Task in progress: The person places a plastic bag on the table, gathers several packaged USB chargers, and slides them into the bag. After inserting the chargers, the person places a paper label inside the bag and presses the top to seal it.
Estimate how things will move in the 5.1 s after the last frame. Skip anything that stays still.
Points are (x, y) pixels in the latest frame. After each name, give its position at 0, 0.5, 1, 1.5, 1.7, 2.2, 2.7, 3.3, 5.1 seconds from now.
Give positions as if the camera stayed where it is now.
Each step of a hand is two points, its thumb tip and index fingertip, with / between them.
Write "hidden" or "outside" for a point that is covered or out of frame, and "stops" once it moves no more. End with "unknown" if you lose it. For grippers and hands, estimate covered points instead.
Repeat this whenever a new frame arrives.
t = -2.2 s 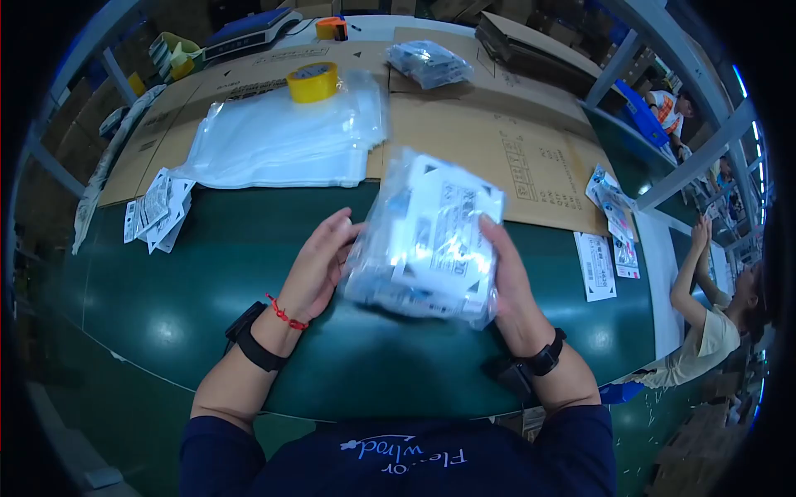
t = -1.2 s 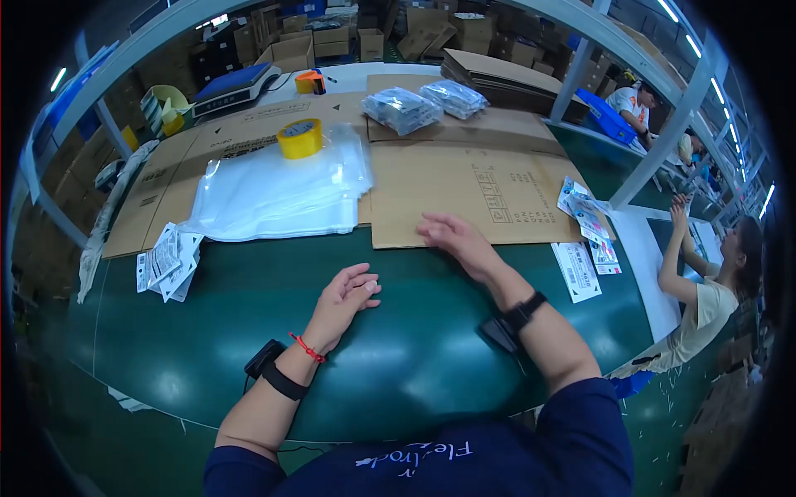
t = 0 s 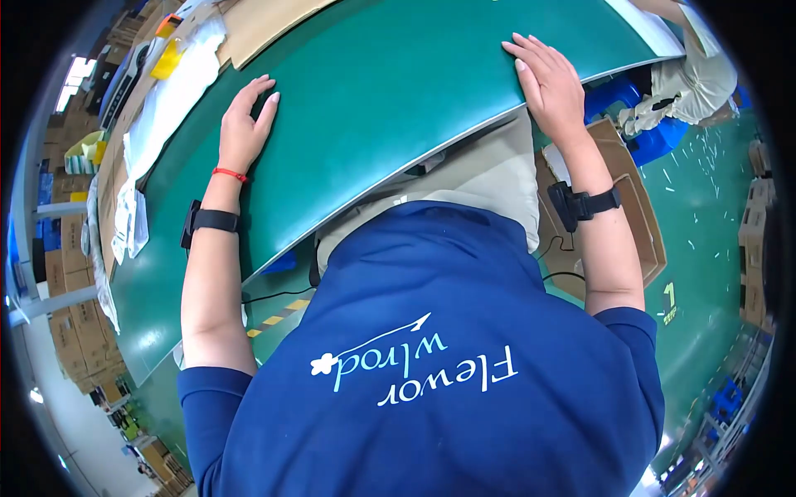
clear plastic zip bag: hidden hidden hidden hidden hidden hidden hidden (188, 111) (319, 92)

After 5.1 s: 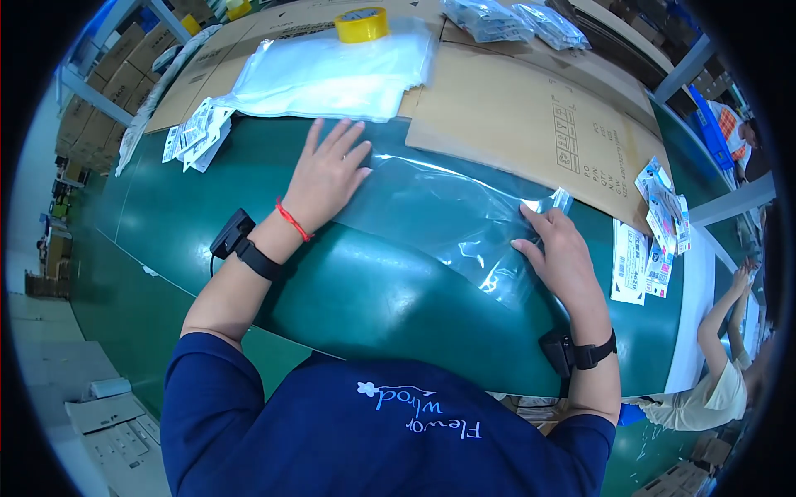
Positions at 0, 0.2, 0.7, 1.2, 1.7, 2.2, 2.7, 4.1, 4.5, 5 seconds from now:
clear plastic zip bag: (442, 217) (414, 213) (424, 212) stops
packaged USB charger: (659, 271) (659, 271) (659, 271) (659, 271) (659, 271) (659, 271) (655, 274) (455, 180) (470, 205) (453, 222)
packaged USB charger: hidden hidden hidden hidden (657, 202) (603, 153) (572, 158) (578, 152) (552, 146) (491, 162)
packaged USB charger: hidden hidden hidden hidden (658, 227) (622, 201) (592, 199) stops
packaged USB charger: hidden hidden hidden hidden hidden (578, 142) (543, 140) stops
packaged USB charger: hidden hidden hidden hidden hidden (624, 146) (588, 129) stops
left hand: (357, 168)/(364, 146) (402, 195)/(410, 165) (377, 200)/(375, 165) (370, 186)/(373, 151) (464, 249)/(482, 214) (464, 247)/(481, 211) (464, 246)/(483, 210) (457, 178)/(473, 183) (465, 180)/(485, 194) (469, 195)/(489, 185)
right hand: (523, 243)/(527, 207) (514, 246)/(509, 203) (508, 263)/(509, 215) (546, 254)/(558, 205) (664, 186)/(689, 195) (582, 164)/(601, 139) (655, 219)/(677, 231) (545, 143)/(585, 134) (563, 186)/(563, 140) (522, 222)/(504, 182)

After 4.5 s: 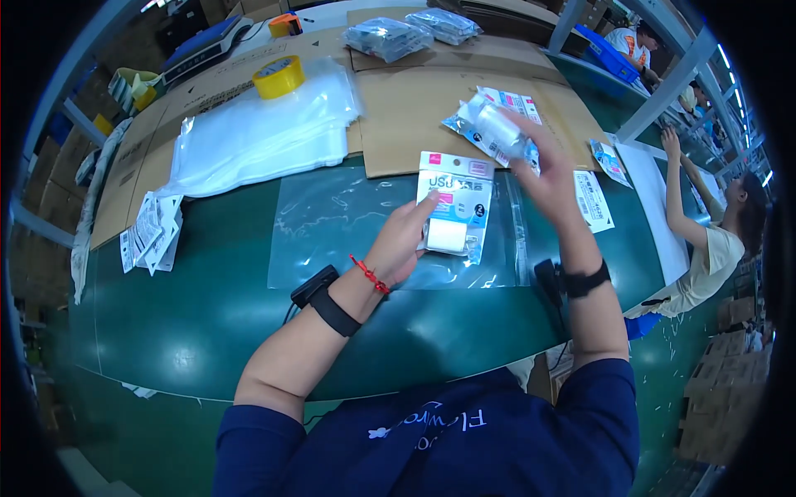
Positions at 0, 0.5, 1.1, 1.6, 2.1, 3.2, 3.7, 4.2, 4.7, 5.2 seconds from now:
clear plastic zip bag: (396, 231) (396, 231) (396, 231) (396, 231) (396, 231) (396, 231) (396, 231) (377, 241) (388, 244) (383, 249)
packaged USB charger: (454, 207) (456, 225) (457, 218) (445, 214) (447, 216) (514, 210) (575, 210) (545, 236) (518, 274) (471, 283)
packaged USB charger: (500, 132) (459, 164) (445, 242) (441, 244) (443, 245) (506, 216) (572, 214) (545, 240) (518, 276) (473, 285)
packaged USB charger: (547, 161) (547, 161) (547, 161) (534, 150) (535, 131) (503, 234) (570, 223) (547, 248) (521, 278) (490, 292)
left hand: (432, 190)/(449, 196) (447, 200)/(454, 186) (423, 186)/(440, 179) (418, 192)/(421, 172) (410, 176)/(432, 172) (458, 219)/(449, 167) (426, 261)/(418, 223) (471, 234)/(461, 233) (486, 246)/(481, 239) (516, 293)/(521, 276)
right hand: (516, 161)/(503, 123) (498, 205)/(474, 176) (482, 221)/(452, 207) (519, 159)/(529, 133) (526, 144)/(536, 123) (521, 209)/(507, 189) (582, 199)/(570, 190) (543, 225)/(532, 212) (505, 265)/(491, 248) (482, 275)/(465, 255)

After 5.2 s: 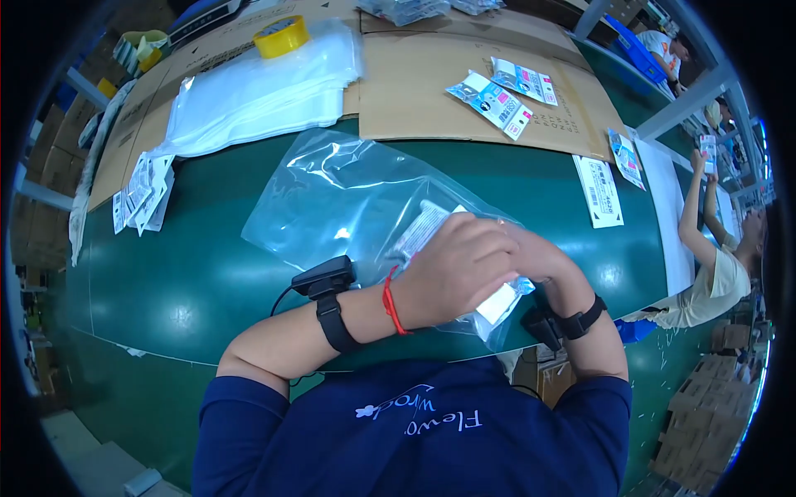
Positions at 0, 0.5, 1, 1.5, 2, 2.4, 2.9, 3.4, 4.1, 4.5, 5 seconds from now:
clear plastic zip bag: (373, 217) (380, 202) (388, 234) (383, 246) (388, 243) (392, 228) (416, 215) (447, 237) (423, 231) stops
packaged USB charger: (458, 263) (450, 212) (401, 235) (340, 221) (345, 209) (335, 191) (341, 188) stops
packaged USB charger: (460, 266) (453, 214) (402, 240) (340, 225) (346, 213) (335, 193) (341, 190) stops
packaged USB charger: (479, 276) (459, 221) (400, 242) (337, 224) (344, 212) (333, 192) stops
packaged USB charger: (490, 104) (490, 104) (490, 104) (490, 104) (490, 104) (490, 104) (490, 104) (489, 99) (446, 183) (451, 207) (446, 201)
packaged USB charger: (524, 81) (524, 81) (524, 81) (524, 81) (524, 81) (524, 81) (524, 81) (524, 81) (520, 75) (528, 77) (483, 157)
left hand: (507, 280)/(514, 263) (488, 313)/(490, 306) (513, 341)/(511, 335) (528, 390)/(541, 377) (525, 310)/(539, 288) (524, 324)/(551, 292) (435, 250)/(430, 194) (452, 266)/(457, 209) (422, 202)/(431, 187) (434, 218)/(440, 201) (426, 213)/(416, 179)
right hand: (475, 256)/(459, 232) (463, 208)/(450, 198) (436, 215)/(426, 208) (375, 215)/(383, 189) (381, 215)/(398, 180) (370, 195)/(386, 155) (512, 232)/(508, 240) (492, 108)/(498, 79) (508, 65)/(537, 38) (520, 66)/(534, 62) (492, 167)/(478, 147)

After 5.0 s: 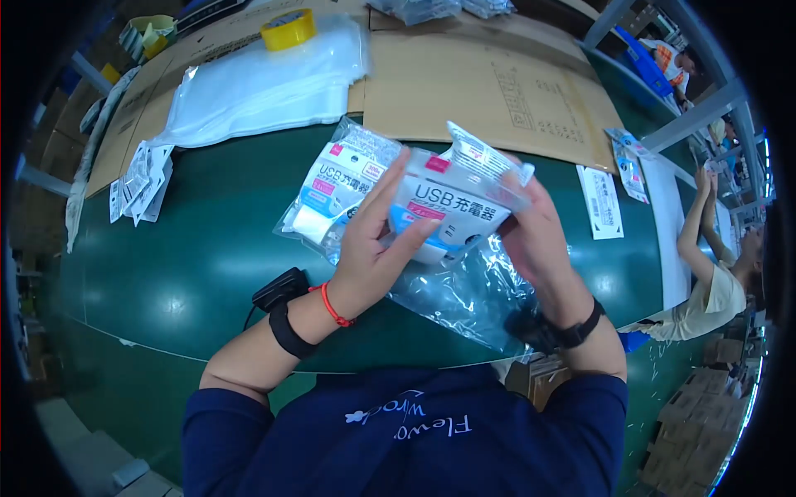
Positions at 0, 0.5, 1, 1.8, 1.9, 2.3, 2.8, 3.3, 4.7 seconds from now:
clear plastic zip bag: (417, 242) (417, 242) (417, 242) (449, 243) (449, 244) (435, 240) (409, 239) (409, 246) (433, 255)
packaged USB charger: (337, 188) (337, 188) (337, 188) (337, 188) (337, 188) (337, 188) (346, 204) (342, 211) (352, 193)
packaged USB charger: (337, 189) (337, 189) (337, 189) (337, 189) (337, 189) (337, 189) (346, 206) (342, 212) hidden
packaged USB charger: (335, 191) (335, 191) (335, 191) (335, 191) (335, 191) (335, 191) (345, 205) (339, 211) (352, 193)
packaged USB charger: (448, 209) (490, 255) (518, 275) (559, 326) (557, 312) (514, 302) (471, 279) (438, 258) hidden
packaged USB charger: (488, 164) (504, 216) (529, 235) (546, 312) (546, 301) (500, 288) (472, 271) (447, 258) hidden
left hand: (427, 220)/(418, 184) (480, 256)/(471, 222) (504, 257)/(504, 226) (517, 290)/(515, 283) (519, 296)/(517, 289) (522, 313)/(525, 309) (524, 337)/(529, 324) (527, 349)/(535, 334) (453, 209)/(449, 170)
right hand: (498, 176)/(483, 154) (513, 239)/(518, 187) (548, 259)/(559, 220) (559, 298)/(548, 276) (554, 288)/(543, 273) (510, 275)/(495, 249) (482, 264)/(463, 243) (452, 224)/(440, 211) (421, 194)/(411, 200)

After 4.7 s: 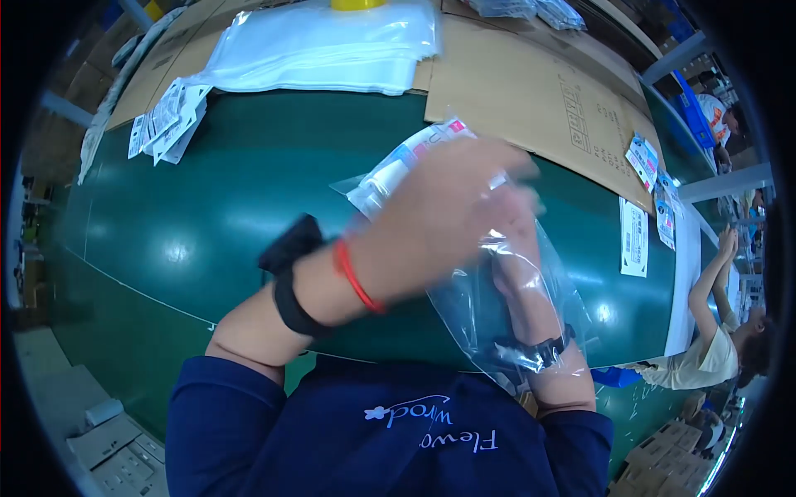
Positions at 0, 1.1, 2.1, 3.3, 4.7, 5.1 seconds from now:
clear plastic zip bag: (479, 255) (487, 253) (496, 255) (493, 257) (452, 242) (457, 234)
packaged USB charger: hidden (452, 184) (456, 186) (455, 185) (394, 159) (395, 153)
left hand: (514, 214)/(516, 173) (431, 144)/(435, 148) (445, 155)/(449, 143) (438, 160)/(454, 141) (394, 212)/(411, 139) (420, 225)/(423, 133)
right hand: (473, 189)/(459, 192) (477, 214)/(462, 231) (500, 198)/(490, 205) (489, 204)/(477, 215) (443, 218)/(438, 170) (535, 322)/(520, 283)

